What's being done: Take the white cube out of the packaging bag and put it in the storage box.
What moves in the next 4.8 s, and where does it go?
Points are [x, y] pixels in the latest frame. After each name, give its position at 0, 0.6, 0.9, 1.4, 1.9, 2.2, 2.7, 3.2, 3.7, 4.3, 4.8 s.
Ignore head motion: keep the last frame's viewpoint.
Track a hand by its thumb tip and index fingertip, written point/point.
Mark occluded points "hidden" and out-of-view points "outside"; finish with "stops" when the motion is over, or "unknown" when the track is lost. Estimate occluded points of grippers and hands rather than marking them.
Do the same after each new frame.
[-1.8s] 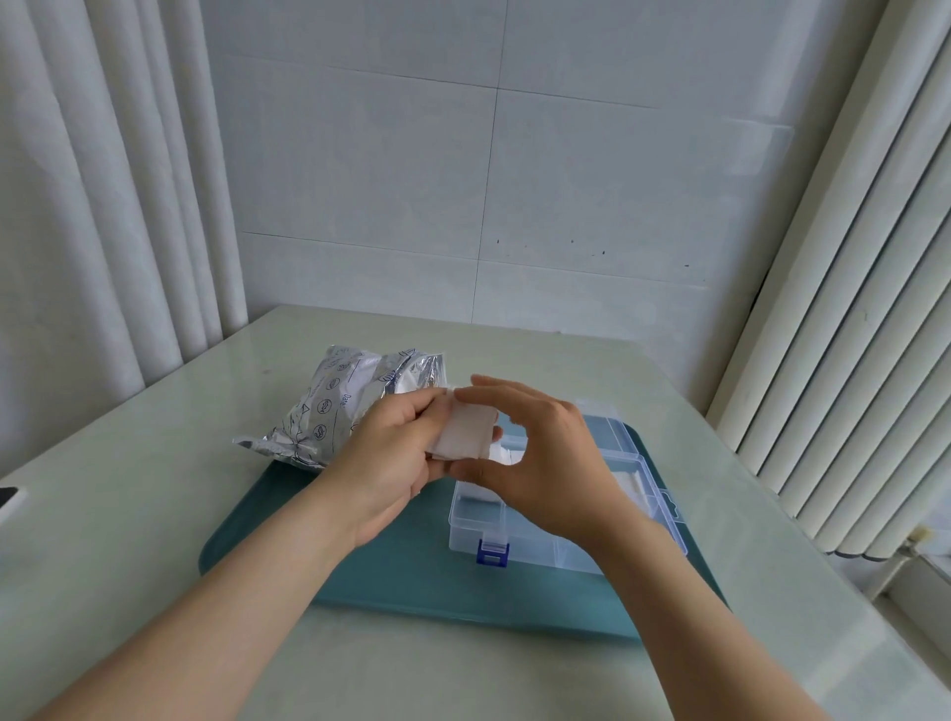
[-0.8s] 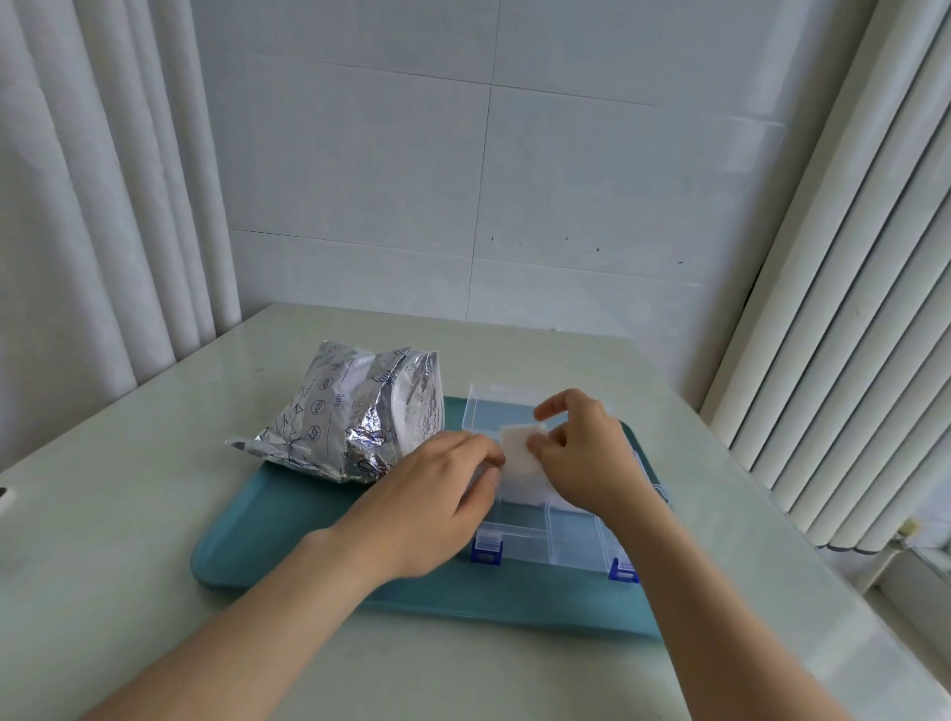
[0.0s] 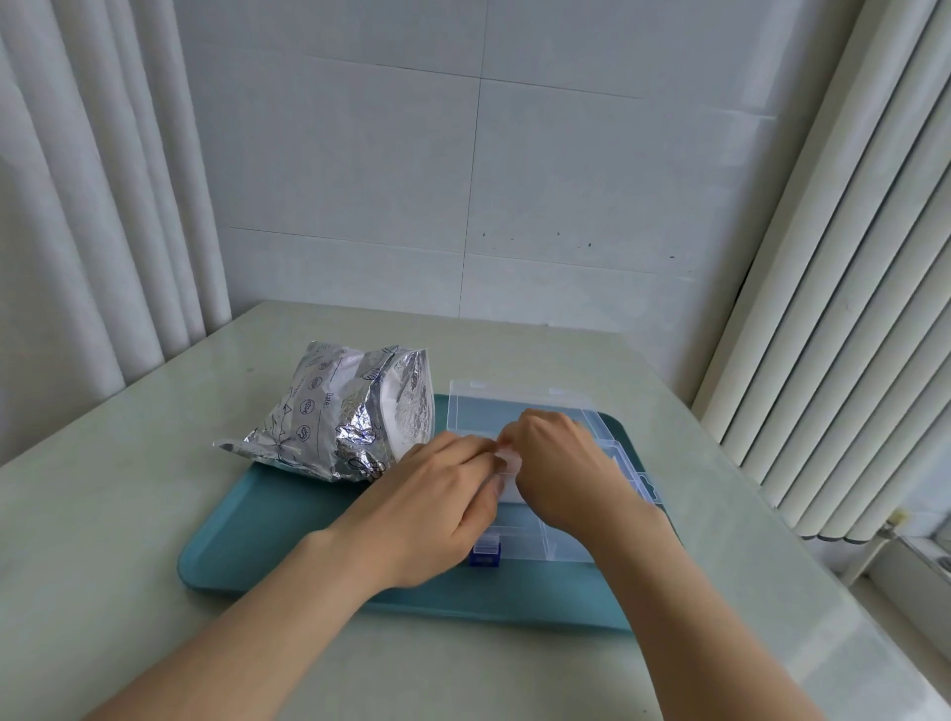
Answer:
silver foil packaging bag: [345, 412] [345, 412] [332, 410] [324, 406] [326, 407] [334, 407] [323, 408] stops
stack of white cotton squares: [508, 464] hidden hidden hidden hidden [490, 456] stops
stack of white cotton squares: hidden hidden hidden hidden [401, 406] [420, 396] [450, 386] [448, 406] [453, 417] stops
left hand: [497, 475]/[507, 473] [370, 386]/[364, 351] [340, 376]/[328, 353] [346, 382]/[319, 366] [365, 383]/[322, 366] [356, 383]/[326, 358] [456, 390]/[425, 352] [442, 407]/[452, 395] [441, 428]/[463, 409] [440, 418]/[462, 406] [447, 420]/[453, 394]
right hand: [544, 461]/[508, 454] [516, 430]/[482, 414] [439, 425]/[429, 406] [395, 440]/[399, 420] [426, 377]/[413, 387] [467, 365]/[449, 368] [491, 385]/[485, 367] [475, 400]/[499, 389] [486, 411]/[477, 405] [465, 430]/[465, 407] [459, 455]/[454, 404]

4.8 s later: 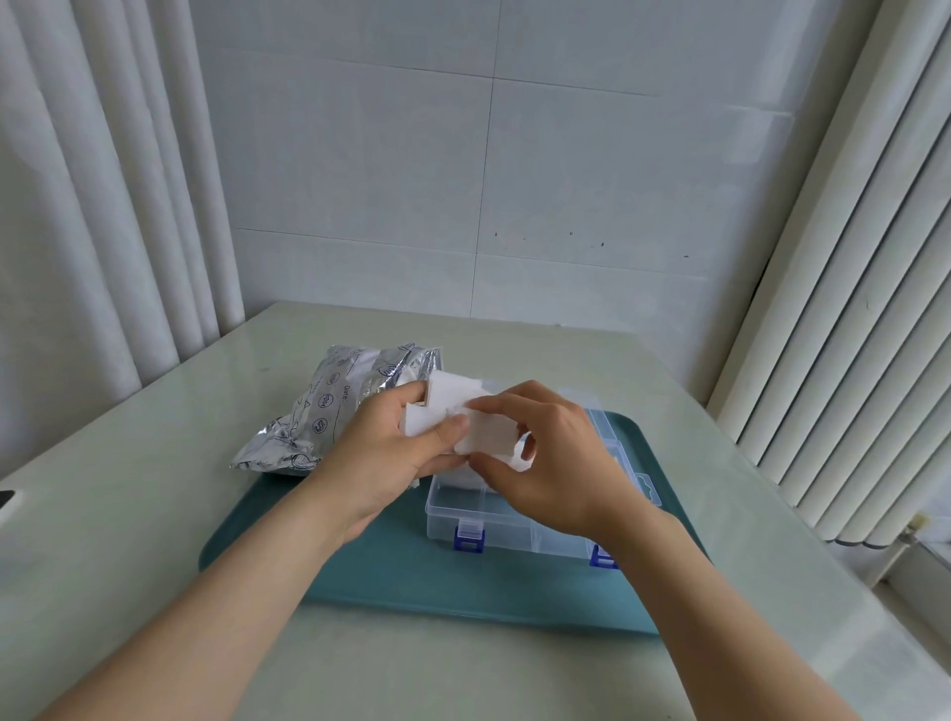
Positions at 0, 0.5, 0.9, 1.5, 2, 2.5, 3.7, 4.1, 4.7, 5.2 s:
stack of white cotton squares: [464, 416] [461, 416] [472, 420] [459, 401] [457, 392] [459, 394] [464, 418] [483, 416] [497, 404] [489, 407]
left hand: [463, 420]/[469, 394] [463, 417]/[467, 392] [448, 412]/[473, 395] [450, 406]/[454, 383] [442, 400]/[445, 379] [448, 399]/[453, 378] [431, 375]/[483, 396] [469, 432]/[498, 418] [453, 439]/[460, 414] [469, 425]/[481, 393]
right hand: [476, 455]/[470, 405] [477, 464]/[476, 424] [474, 457]/[473, 404] [501, 433]/[488, 366] [542, 400]/[540, 358] [516, 395]/[523, 371] [471, 429]/[468, 412] [470, 440]/[474, 377] [534, 384]/[526, 358] [512, 405]/[509, 385]

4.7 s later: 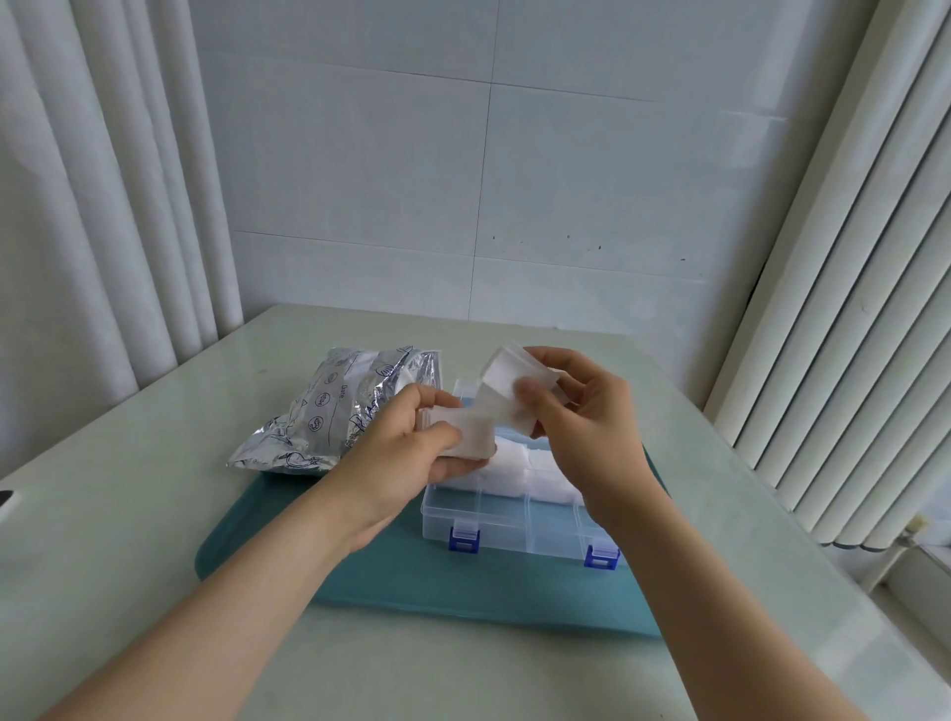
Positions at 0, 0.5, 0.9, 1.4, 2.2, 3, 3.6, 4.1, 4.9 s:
stack of white cotton squares: [492, 406] [484, 408] [482, 415] [477, 414] [473, 407] [477, 423] [466, 426] [471, 420] [584, 416]
left hand: [448, 440]/[456, 415] [464, 426]/[476, 395] [466, 438]/[482, 398] [460, 432]/[472, 389] [448, 407]/[468, 382] [459, 403]/[474, 397] [460, 405]/[475, 400] [461, 405]/[474, 399] [508, 464]/[525, 447]
right hand: [529, 386]/[520, 360] [506, 407]/[503, 386] [502, 404]/[496, 396] [497, 403]/[498, 402] [500, 384]/[505, 385] [464, 442]/[472, 423] [474, 401]/[486, 352] [496, 406]/[476, 368] [590, 400]/[567, 384]

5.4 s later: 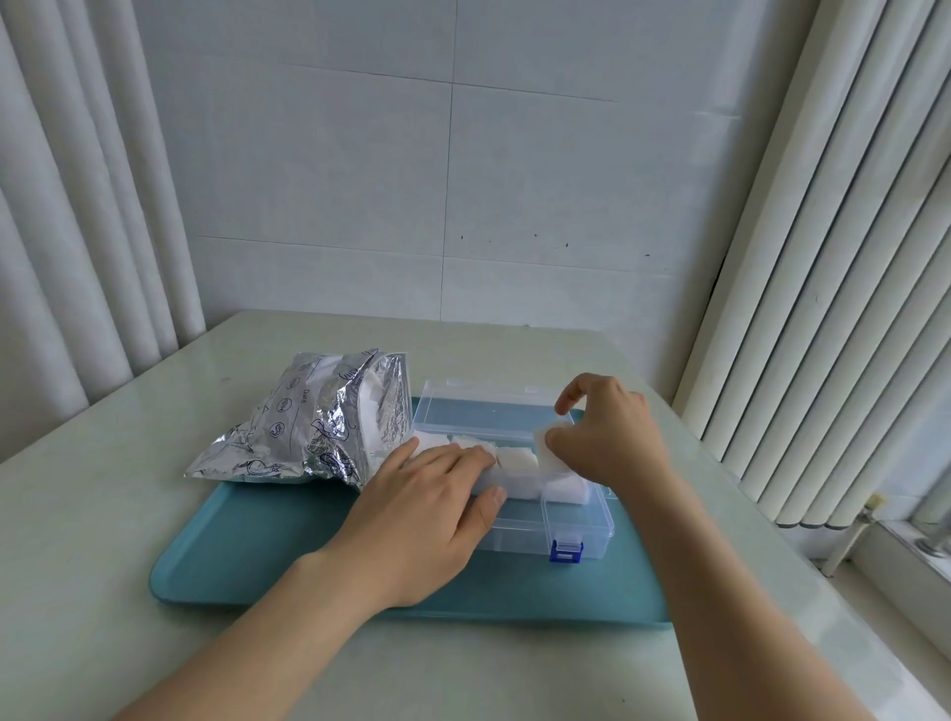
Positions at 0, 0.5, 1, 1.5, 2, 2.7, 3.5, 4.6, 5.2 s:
stack of white cotton squares: hidden hidden hidden hidden hidden hidden hidden [417, 357] [458, 363]
left hand: [493, 489]/[492, 459] [491, 489]/[490, 466] [492, 487]/[493, 468] [494, 488]/[493, 469] [393, 412]/[410, 387] [290, 422]/[301, 382] [348, 389]/[336, 371] [372, 399]/[323, 365] [418, 371]/[407, 337]
right hand: [564, 431]/[558, 408] [589, 444]/[576, 442] [558, 443]/[554, 433] [570, 447]/[568, 445] [561, 398]/[549, 414] [363, 415]/[376, 371] [385, 391]/[384, 399] [445, 359]/[438, 352] [481, 365]/[481, 346]

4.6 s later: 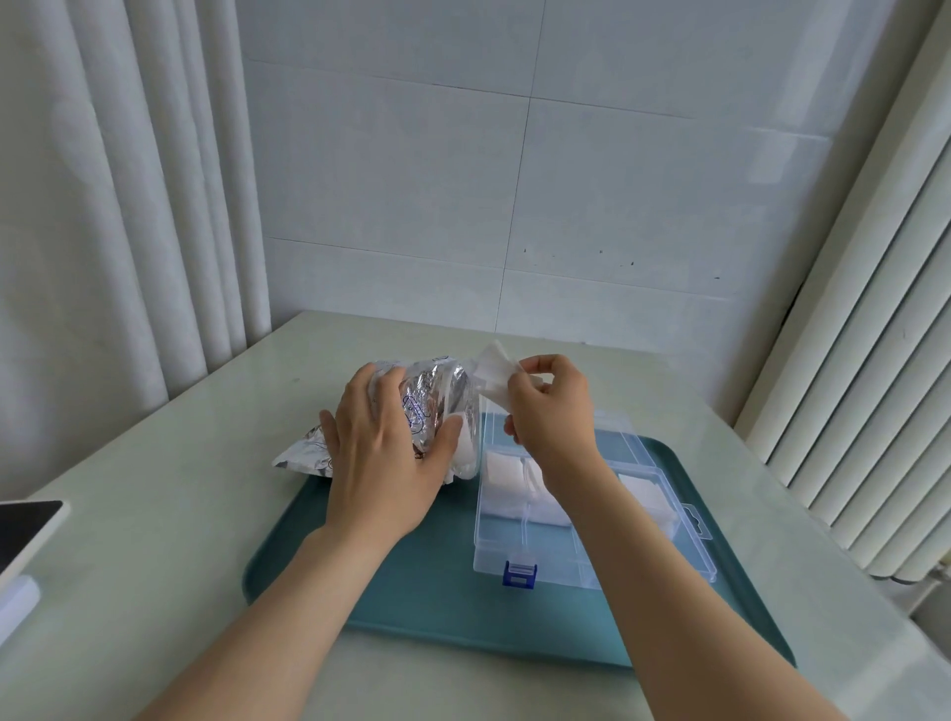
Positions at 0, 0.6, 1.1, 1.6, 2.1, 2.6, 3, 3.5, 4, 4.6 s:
stack of white cotton squares: [498, 376] [544, 387] [559, 408] [552, 415] [538, 418] stops
left hand: [453, 418]/[404, 379] [514, 396]/[501, 359] [555, 416]/[575, 437] [540, 423]/[564, 425] [526, 421]/[543, 413] [530, 425]/[545, 419] [518, 432]/[539, 413] [524, 441]/[549, 418] [523, 441]/[552, 414] [520, 439]/[537, 412]
right hand: [526, 381]/[519, 372] [568, 390]/[568, 371] [583, 412]/[578, 394] [572, 405]/[576, 408] [564, 427]/[568, 400] [561, 426]/[562, 408] [583, 414]/[580, 402] [556, 435]/[557, 422] [553, 427]/[554, 406] [563, 435]/[547, 420]

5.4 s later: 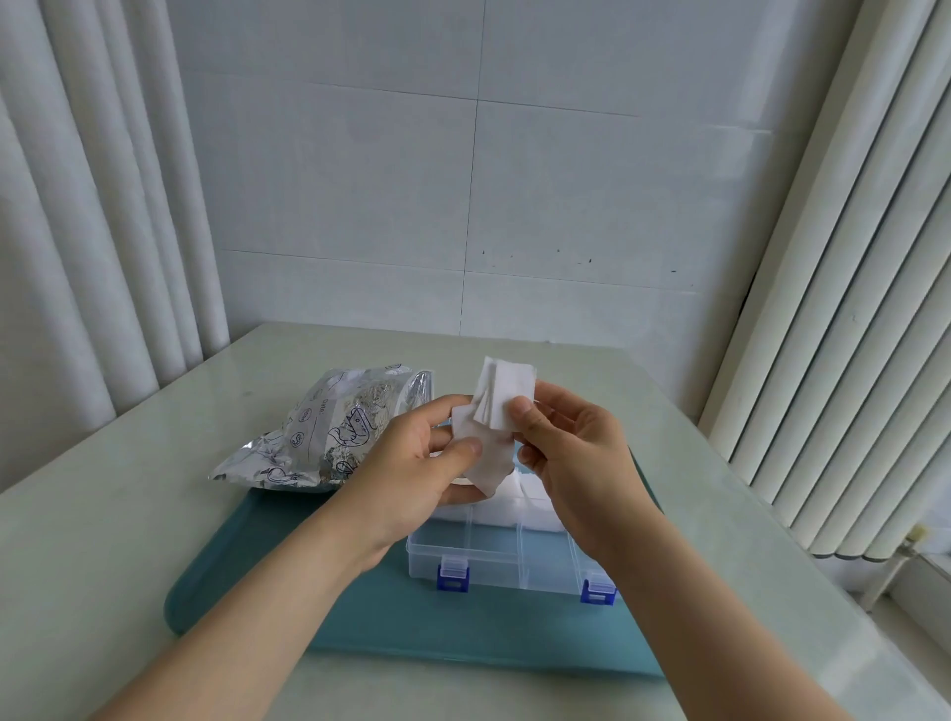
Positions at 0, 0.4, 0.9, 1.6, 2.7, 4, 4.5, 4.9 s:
stack of white cotton squares: [493, 422] [500, 419] [493, 418] [479, 425] [484, 424] [476, 432] [470, 428] [481, 412]
left hand: [470, 447]/[490, 410] [476, 444]/[468, 399] [468, 407]/[493, 421] [470, 420]/[485, 421] [462, 415]/[484, 415] [446, 432]/[495, 396] [444, 385]/[479, 385] [461, 421]/[471, 389]
right hand: [517, 407]/[504, 392] [529, 398]/[516, 399] [519, 409]/[505, 397] [509, 416]/[508, 409] [519, 413]/[501, 405] [499, 429]/[480, 419] [486, 438]/[481, 426] [502, 421]/[501, 407]

